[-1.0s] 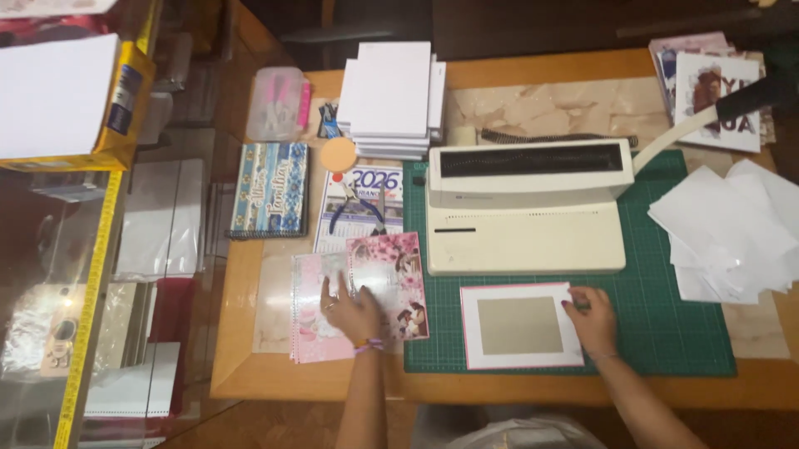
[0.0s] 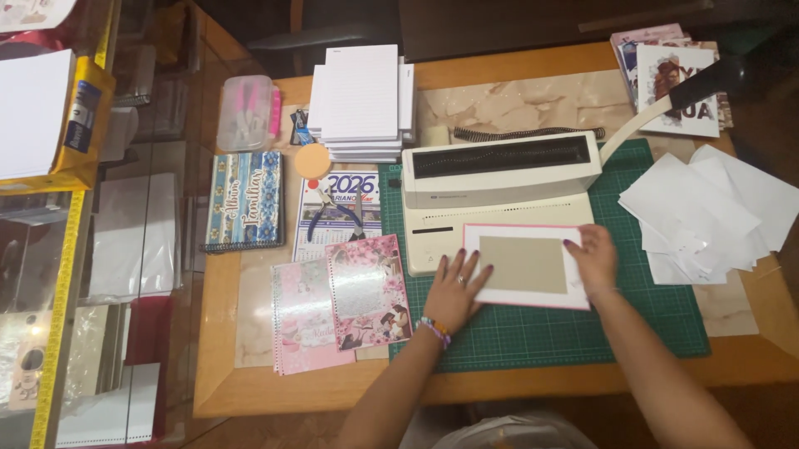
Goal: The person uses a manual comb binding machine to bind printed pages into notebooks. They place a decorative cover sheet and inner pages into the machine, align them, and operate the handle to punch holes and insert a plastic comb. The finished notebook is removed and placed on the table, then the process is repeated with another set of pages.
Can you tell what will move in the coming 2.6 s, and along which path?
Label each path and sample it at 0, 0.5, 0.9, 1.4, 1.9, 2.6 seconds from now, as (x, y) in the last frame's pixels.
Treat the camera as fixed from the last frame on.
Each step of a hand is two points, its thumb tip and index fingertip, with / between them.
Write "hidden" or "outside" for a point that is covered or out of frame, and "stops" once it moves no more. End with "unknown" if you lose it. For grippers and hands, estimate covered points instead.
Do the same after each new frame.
pink-edged white cover board with grey center: (523, 264) (513, 236) (511, 231) stops
left hand: (482, 300)/(494, 265) (485, 280)/(480, 242) (479, 274)/(470, 235) (477, 272)/(468, 235) (475, 268)/(465, 231) (475, 267)/(455, 235)
right hand: (564, 241)/(582, 227) (547, 273)/(542, 236) (546, 270)/(542, 232) (550, 266)/(551, 226) (550, 262)/(554, 224) (555, 259)/(572, 224)

